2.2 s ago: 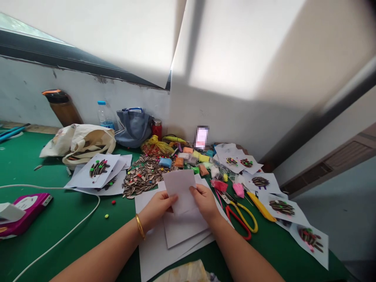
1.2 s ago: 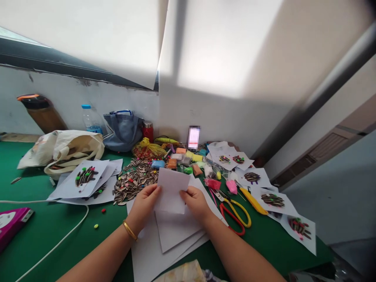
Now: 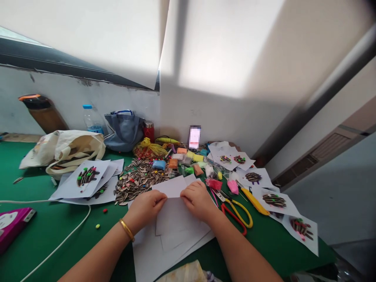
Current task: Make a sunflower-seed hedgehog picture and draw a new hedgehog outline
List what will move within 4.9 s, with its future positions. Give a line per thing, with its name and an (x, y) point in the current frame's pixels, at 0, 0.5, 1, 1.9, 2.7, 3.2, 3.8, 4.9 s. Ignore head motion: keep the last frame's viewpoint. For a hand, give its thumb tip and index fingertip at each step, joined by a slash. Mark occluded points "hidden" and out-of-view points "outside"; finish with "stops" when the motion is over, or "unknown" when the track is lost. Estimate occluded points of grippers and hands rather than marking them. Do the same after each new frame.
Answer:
small white paper piece: (172, 215) (170, 219) (169, 211) (178, 203) (172, 206) (173, 195) (161, 187) (158, 186)
left hand: (164, 200)/(167, 204) (171, 201)/(173, 201) (163, 194)/(164, 197) (163, 191)/(162, 185) (162, 190)/(163, 192) (156, 182)/(156, 183) (165, 190)/(167, 184) (161, 190)/(163, 187)
right hand: (184, 197)/(181, 200) (179, 202)/(177, 204) (191, 189)/(189, 192) (190, 189)/(187, 190) (192, 189)/(190, 193) (187, 192)/(186, 196) (174, 197)/(172, 203) (237, 211)/(232, 197)

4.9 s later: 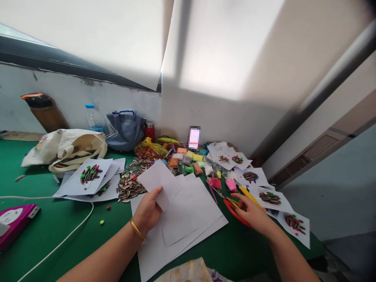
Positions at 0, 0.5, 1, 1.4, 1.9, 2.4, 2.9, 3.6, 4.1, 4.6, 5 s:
small white paper piece: (160, 183) (157, 181) (151, 178) (151, 178) (154, 179) (159, 180) (159, 180) (162, 182) (164, 184) (166, 186) (168, 187)
red and yellow handled scissors: (230, 202) (224, 204) (198, 219) (196, 219) (197, 217) (199, 215) (201, 214) (201, 215) (200, 213) stops
left hand: (163, 188)/(165, 184) (160, 185)/(160, 180) (153, 182)/(154, 175) (154, 182)/(156, 176) (158, 183)/(159, 177) (162, 184)/(160, 175) (162, 184)/(161, 175) (165, 186)/(165, 178) (168, 189)/(168, 180) (168, 191)/(169, 182) (170, 191)/(172, 183)
right hand: (236, 208)/(231, 194) (231, 212)/(217, 201) (212, 226)/(193, 222) (214, 226)/(192, 222) (217, 219)/(191, 217) (225, 217)/(192, 216) (226, 211)/(195, 215) (231, 213)/(193, 219) (227, 210)/(194, 214) (227, 212)/(193, 216) (224, 209)/(192, 213)

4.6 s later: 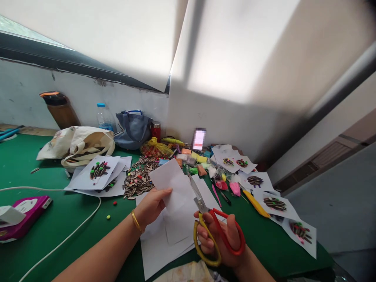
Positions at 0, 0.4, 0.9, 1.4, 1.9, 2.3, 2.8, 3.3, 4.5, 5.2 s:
small white paper piece: (172, 185) (173, 186) (175, 188) (177, 191) (177, 192) (177, 192) (176, 190) (179, 194) (182, 200) (181, 198)
red and yellow handled scissors: (206, 213) (205, 211) (206, 213) (205, 210) (205, 211) (204, 211) (205, 211) (204, 209) (208, 208) (243, 218)
left hand: (174, 189)/(175, 181) (176, 190)/(177, 182) (175, 191)/(177, 184) (178, 194)/(179, 187) (177, 195)/(179, 189) (177, 195)/(179, 189) (175, 193)/(176, 187) (179, 198)/(181, 191) (182, 204)/(183, 201) (181, 201)/(181, 198)
right hand: (233, 213)/(198, 216) (229, 210)/(197, 213) (228, 213)/(196, 214) (224, 210)/(197, 212) (229, 214)/(204, 220) (228, 213)/(203, 218) (228, 212)/(205, 217) (224, 211)/(203, 217) (223, 208)/(208, 218) (248, 227)/(241, 212)

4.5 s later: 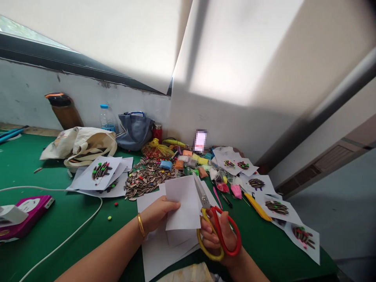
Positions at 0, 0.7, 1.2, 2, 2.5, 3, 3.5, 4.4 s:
small white paper piece: (183, 202) (182, 200) (182, 199) (202, 179) (203, 179) (202, 180) (203, 179) (195, 186)
red and yellow handled scissors: (209, 211) (244, 221) (247, 216) stops
stack of large white sheets: (177, 236) (177, 236) (177, 236) (181, 225) (181, 220) (183, 221) (180, 217) (177, 211)
left hand: (183, 206)/(184, 203) (182, 203)/(182, 200) (183, 202)/(185, 201) (166, 224)/(187, 219) (190, 269)/(199, 241) (186, 257)/(190, 224) (196, 251)/(198, 219) (200, 237)/(198, 211)
right hand: (225, 211)/(209, 220) (249, 231)/(242, 216) (200, 201)/(197, 191) (207, 179)/(207, 178) (208, 179)/(208, 177) (208, 180)/(208, 179) (208, 180)/(208, 179) (203, 184)/(201, 182)

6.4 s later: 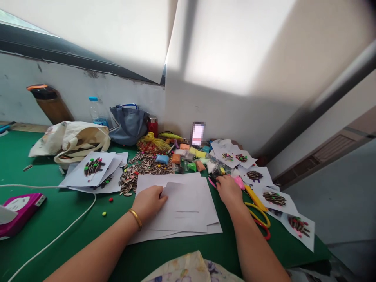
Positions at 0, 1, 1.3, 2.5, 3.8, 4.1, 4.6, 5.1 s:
black pen: (217, 183) (181, 203) (182, 203) (197, 181) (190, 189) (202, 181) (189, 193) (188, 195)
left hand: (166, 197)/(160, 200) (169, 194)/(162, 198) (168, 196)/(162, 196) (169, 209)/(174, 194) (174, 199)/(174, 191) (171, 207)/(174, 191) (170, 208)/(173, 186) (170, 207)/(170, 190)
right hand: (218, 183)/(216, 182) (184, 194)/(176, 189) (185, 193)/(177, 189) (197, 178)/(191, 179) (190, 185)/(190, 187) (200, 177)/(196, 176) (177, 191)/(176, 191) (177, 195)/(176, 194)

